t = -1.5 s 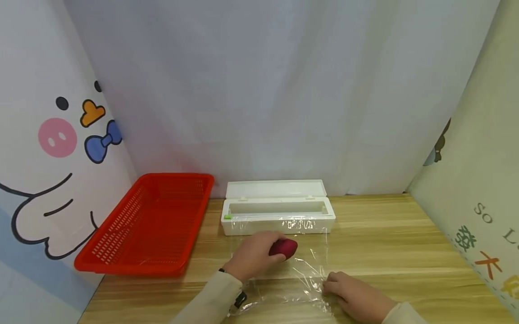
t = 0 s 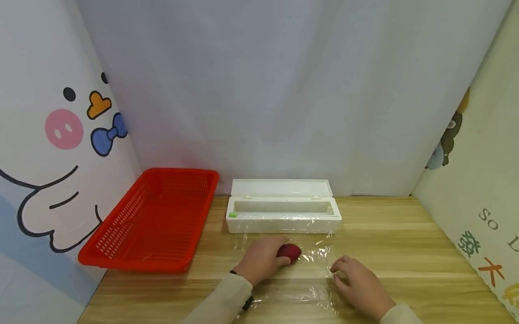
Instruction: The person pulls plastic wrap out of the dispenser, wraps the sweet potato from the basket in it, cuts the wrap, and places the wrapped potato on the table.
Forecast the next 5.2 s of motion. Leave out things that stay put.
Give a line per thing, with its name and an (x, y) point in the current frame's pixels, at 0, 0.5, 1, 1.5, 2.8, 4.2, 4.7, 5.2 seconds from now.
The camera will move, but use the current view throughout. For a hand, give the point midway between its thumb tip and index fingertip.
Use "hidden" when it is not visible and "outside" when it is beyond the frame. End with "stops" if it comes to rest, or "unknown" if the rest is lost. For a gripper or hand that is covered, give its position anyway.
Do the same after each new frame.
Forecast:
clear plastic wrap sheet: (290, 272) (290, 272) (283, 270) (281, 269) (281, 270) (284, 260) stops
left hand: (285, 246) (242, 263) (233, 269) (229, 278) (236, 301) (236, 258) (233, 253) (231, 253)
right hand: (325, 268) (327, 271) (325, 272) (323, 276) (318, 295) (318, 270) (327, 262) (331, 256)

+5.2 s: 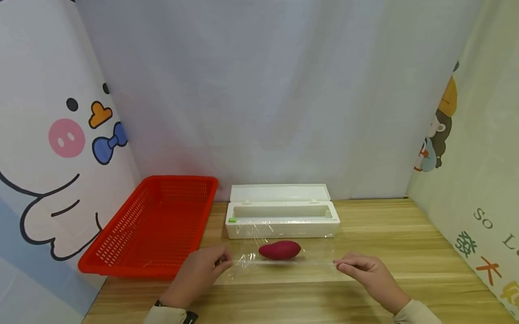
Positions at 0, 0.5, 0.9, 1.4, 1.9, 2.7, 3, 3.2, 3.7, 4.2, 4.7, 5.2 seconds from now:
clear plastic wrap sheet: (283, 257) (285, 256) (287, 249) (287, 237) stops
left hand: (231, 257) (237, 256) (239, 237) (236, 220) (232, 219) (231, 213) stops
right hand: (331, 258) (331, 258) (328, 240) (323, 219) (323, 219) (325, 215) (323, 214) (324, 215) (325, 216) (323, 215) (324, 215) (312, 206)

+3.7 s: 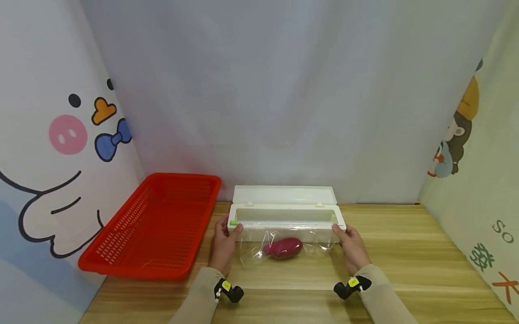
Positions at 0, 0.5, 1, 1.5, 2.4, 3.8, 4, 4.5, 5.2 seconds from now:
right hand: (330, 220) (329, 219) (329, 219) (317, 210) (226, 230) (234, 218) (236, 220) (247, 222) (247, 222)

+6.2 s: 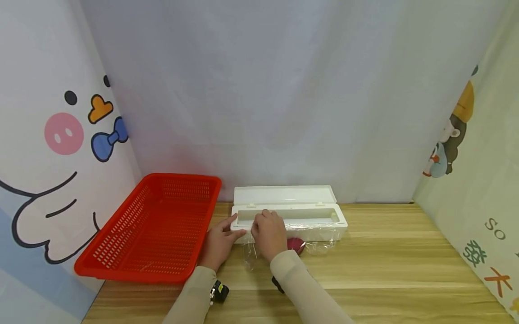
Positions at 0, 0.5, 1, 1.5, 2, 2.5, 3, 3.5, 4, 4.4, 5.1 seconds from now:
right hand: (254, 222) (258, 223) (262, 222) (264, 223) (265, 222) (267, 222) (268, 223) (270, 223) (271, 222) (273, 222) (276, 222)

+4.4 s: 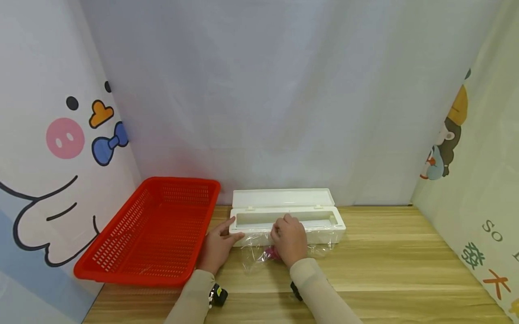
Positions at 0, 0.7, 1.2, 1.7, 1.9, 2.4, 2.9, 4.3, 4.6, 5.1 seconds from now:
right hand: (272, 225) (275, 225) (277, 225) (278, 225) (278, 225) (279, 225) (280, 224) (283, 224) stops

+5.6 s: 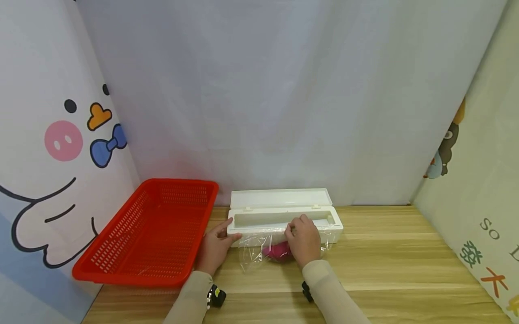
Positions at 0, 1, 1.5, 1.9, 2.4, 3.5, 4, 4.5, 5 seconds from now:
right hand: (285, 224) (290, 224) (291, 224) (291, 225) (292, 226) (294, 226) (299, 226) stops

